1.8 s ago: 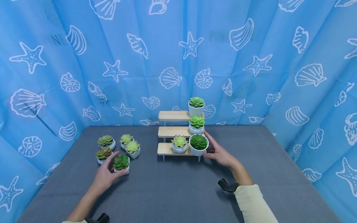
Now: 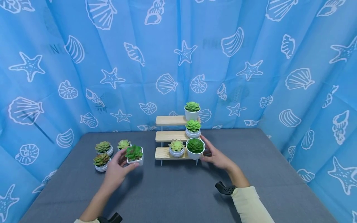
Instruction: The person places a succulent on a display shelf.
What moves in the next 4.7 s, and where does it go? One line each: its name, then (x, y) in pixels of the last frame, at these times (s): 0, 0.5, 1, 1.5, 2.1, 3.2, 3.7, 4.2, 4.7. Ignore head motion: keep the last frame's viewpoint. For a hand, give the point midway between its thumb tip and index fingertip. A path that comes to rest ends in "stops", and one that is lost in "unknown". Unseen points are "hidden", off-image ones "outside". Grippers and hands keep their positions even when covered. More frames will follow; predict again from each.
dark green succulent in square white pot: (134, 155) (145, 145) (151, 136) (155, 134) (161, 131) (175, 130) stops
left hand: (137, 154) (147, 144) (153, 135) (157, 134) (163, 131) (172, 132) (168, 134) (159, 144) (148, 159)

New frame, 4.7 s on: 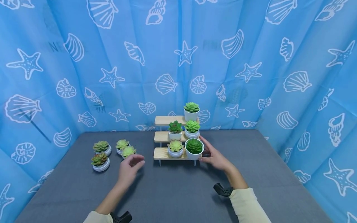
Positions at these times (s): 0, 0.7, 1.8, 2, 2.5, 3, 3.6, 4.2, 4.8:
pale green succulent in square white pot: (128, 152) (128, 152) (129, 154) (129, 155) (135, 154) (139, 141) (146, 124) (157, 115) (163, 114)
left hand: (146, 159) (126, 161) (129, 156) (130, 156) (135, 155) (140, 141) (147, 124) (158, 114) (164, 113)

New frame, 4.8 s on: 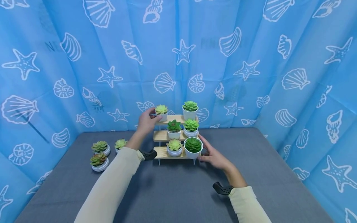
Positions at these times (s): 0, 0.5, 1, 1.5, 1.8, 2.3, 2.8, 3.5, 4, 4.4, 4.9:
pale green succulent in square white pot: (162, 113) (168, 113) (172, 113) stops
left hand: (162, 112) (167, 116) (171, 116) (170, 118) (161, 121) (144, 139) (128, 149) (124, 150) (121, 148) (124, 146) (127, 144)

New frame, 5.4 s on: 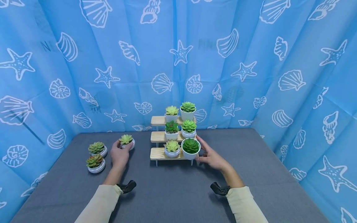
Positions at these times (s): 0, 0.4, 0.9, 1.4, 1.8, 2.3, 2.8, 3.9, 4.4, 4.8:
pale green succulent in round white pot: (127, 142) (131, 132) (138, 121) (146, 116) (151, 115) (154, 114) (157, 114) stops
left hand: (128, 141) (132, 132) (140, 120) (149, 116) (153, 115) (155, 115) (156, 115) (134, 126) (117, 142) (104, 153)

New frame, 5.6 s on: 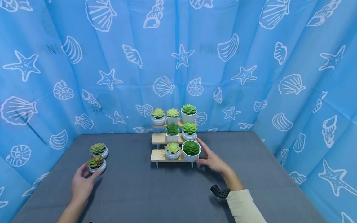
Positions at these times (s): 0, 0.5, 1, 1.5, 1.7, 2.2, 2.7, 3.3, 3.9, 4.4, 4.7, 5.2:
reddish succulent in round white pot: (96, 164) (97, 164) (104, 163) (120, 161) (125, 158) (136, 152) (144, 143) (152, 135) (157, 133) stops
left hand: (95, 166) (97, 165) (105, 164) (121, 161) (126, 159) (138, 152) (148, 143) (154, 135) (158, 133) (158, 134) (159, 134) (152, 140)

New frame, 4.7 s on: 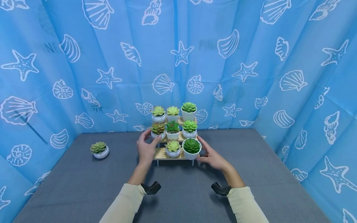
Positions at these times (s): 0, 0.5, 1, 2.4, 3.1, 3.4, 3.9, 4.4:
olive green succulent in round white pot: (100, 149) (100, 149) (100, 149) (100, 149) (99, 149) (99, 149) (101, 149) (110, 149)
left hand: (159, 133) (152, 138) (132, 144) (99, 145) (100, 149) (101, 151) (102, 151) (112, 151)

